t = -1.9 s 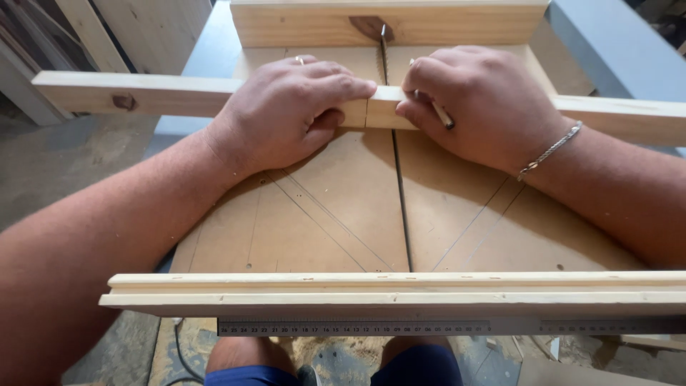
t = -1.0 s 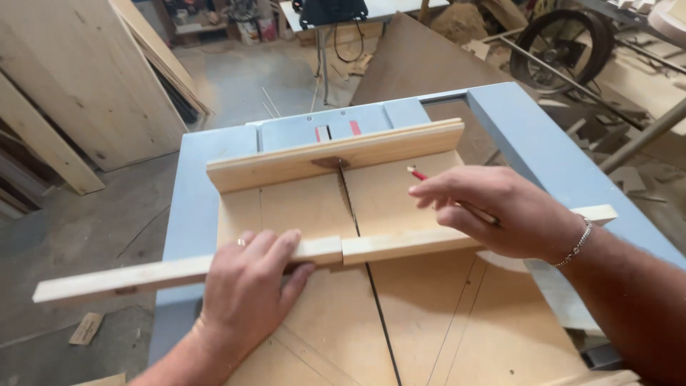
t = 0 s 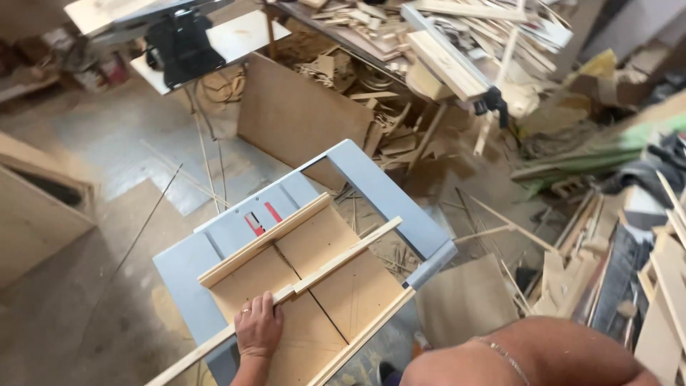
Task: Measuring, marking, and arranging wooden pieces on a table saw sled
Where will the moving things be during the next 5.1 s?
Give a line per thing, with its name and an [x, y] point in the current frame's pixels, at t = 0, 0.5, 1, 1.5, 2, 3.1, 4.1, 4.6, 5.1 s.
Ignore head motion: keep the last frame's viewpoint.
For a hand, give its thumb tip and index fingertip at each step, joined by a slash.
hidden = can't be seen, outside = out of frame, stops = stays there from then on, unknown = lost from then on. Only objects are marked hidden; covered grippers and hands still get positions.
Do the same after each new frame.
pine wood strip with dark knot: [220, 340] [231, 336] [297, 324] [331, 342] [330, 363] [236, 347] [245, 338] [239, 299] [305, 300]
pine wood strip with streaked grain: [348, 255] [348, 255] [348, 255] [348, 255] [348, 255] [342, 254] [292, 281] [262, 291] [316, 305]
red carpenter pencil: [395, 224] [419, 212] [386, 193] [380, 190] [317, 206] stops
left hand: [280, 305]/[271, 296] [252, 333]/[249, 325] [308, 319]/[300, 321] [350, 326]/[340, 332] [345, 338]/[334, 340] [209, 339]/[217, 327] [186, 329]/[229, 317] [240, 309]/[238, 299] [301, 337]/[295, 305]
right hand: outside [418, 215]/[412, 211] [392, 197]/[390, 194] [385, 195]/[382, 192] [327, 202]/[322, 205] [381, 255]/[365, 242] [317, 338]/[305, 310] [279, 350]/[275, 300] [324, 302]/[309, 279]

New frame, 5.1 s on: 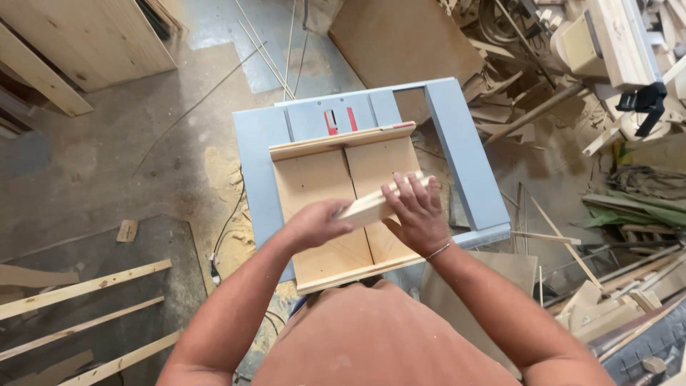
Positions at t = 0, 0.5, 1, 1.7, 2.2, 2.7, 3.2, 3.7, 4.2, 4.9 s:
pine wood strip with dark knot: [368, 204] [371, 229] [363, 234] [365, 237] [368, 240] [371, 241] [372, 241] [370, 242] [369, 240] [359, 196]
pine wood strip with streaked grain: [372, 213] [373, 235] [365, 238] [367, 242] [370, 246] [373, 246] [374, 245] [373, 246] [372, 243] [362, 199]
wooden crosscut sled: [359, 206] [359, 206] [359, 206] [359, 206] [359, 206] [359, 206] [359, 206] [359, 206] [358, 201] [347, 159]
left hand: [355, 232]/[355, 204] [335, 252]/[332, 235] [308, 260]/[300, 241] [306, 265]/[302, 252] [320, 263]/[304, 252] [314, 259]/[303, 257] [311, 264]/[309, 270] [309, 262]/[304, 270] [350, 274]/[332, 243] [334, 214]/[331, 196]
right hand: [382, 213]/[381, 186] [413, 234]/[406, 212] [426, 227]/[418, 212] [426, 236]/[416, 218] [424, 236]/[421, 224] [431, 229]/[434, 226] [435, 228]/[437, 226] [434, 230]/[436, 228] [409, 257]/[398, 224] [399, 203]/[382, 185]

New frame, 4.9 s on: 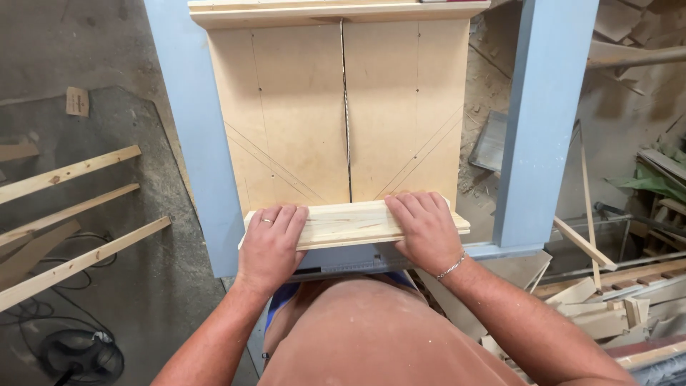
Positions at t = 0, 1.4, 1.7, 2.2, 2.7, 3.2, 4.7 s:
pine wood strip with dark knot: [348, 212] [343, 181] [341, 189] [342, 185] [331, 182] [349, 168] [339, 172]
pine wood strip with streaked grain: [349, 226] [343, 195] [342, 201] [343, 197] [331, 193] [349, 175] [338, 181]
wooden crosscut sled: [347, 123] [347, 92] [346, 91] stops
left hand: [306, 234]/[305, 210] [302, 201]/[304, 177] [303, 207]/[311, 195] [300, 273]/[294, 263] [299, 255]/[297, 249] [278, 243]/[282, 229] [277, 234]/[278, 230]
right hand: [403, 233]/[387, 201] [392, 196]/[381, 168] [383, 205]/[376, 192] [382, 210]/[380, 181] [378, 212]/[378, 179] [385, 213]/[391, 173] [382, 213]/[388, 176]

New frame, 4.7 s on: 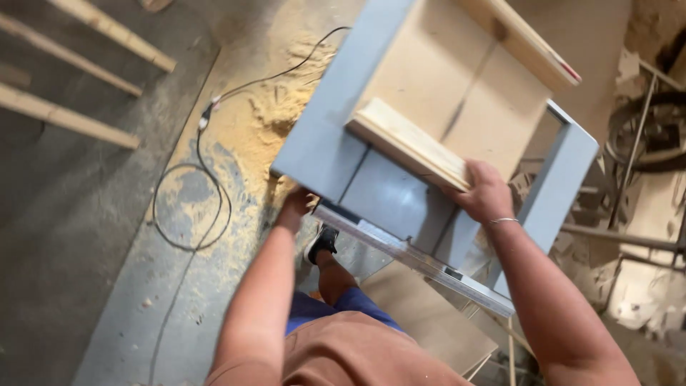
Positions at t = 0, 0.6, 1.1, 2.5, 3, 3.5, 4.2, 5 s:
pine wood strip with dark knot: [429, 145] [436, 154] [437, 147] [449, 139] [450, 139] [453, 137] [457, 132] [460, 123]
pine wood strip with streaked grain: [422, 152] [431, 162] [433, 155] [447, 147] [448, 146] [451, 145] [455, 140] [458, 131]
wooden crosscut sled: [463, 104] [463, 104] [463, 104] [463, 104] [463, 104] [463, 98] [466, 92] [469, 85]
left hand: [297, 192]/[297, 192] [380, 114]/[370, 90] [379, 106]/[371, 98] [416, 142]/[441, 112] [412, 140]/[441, 113] [415, 140]/[443, 110] [416, 136]/[447, 106] [433, 120]/[445, 103]
right hand: [446, 192]/[464, 166] [454, 190]/[464, 164] [496, 177]/[492, 175] [515, 183]/[506, 187] [510, 185]/[511, 179] [487, 190]/[492, 155] [494, 181]/[497, 150] [483, 161]/[488, 135]

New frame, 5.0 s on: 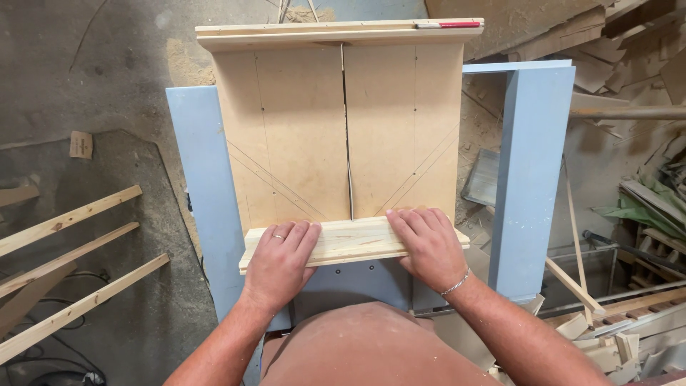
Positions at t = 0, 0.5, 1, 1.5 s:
pine wood strip with dark knot: [348, 228] [348, 232] [353, 246] [353, 232]
pine wood strip with streaked grain: [349, 242] [348, 244] [354, 258] [354, 242]
wooden crosscut sled: [348, 145] [348, 142] [347, 144] [345, 120]
left hand: [316, 251]/[317, 228] [314, 252]/[317, 238] [308, 262]/[315, 255] [307, 251]/[318, 244]
right hand: [398, 243]/[388, 218] [389, 255]/[389, 239] [392, 257]/[393, 244] [391, 246]/[396, 233]

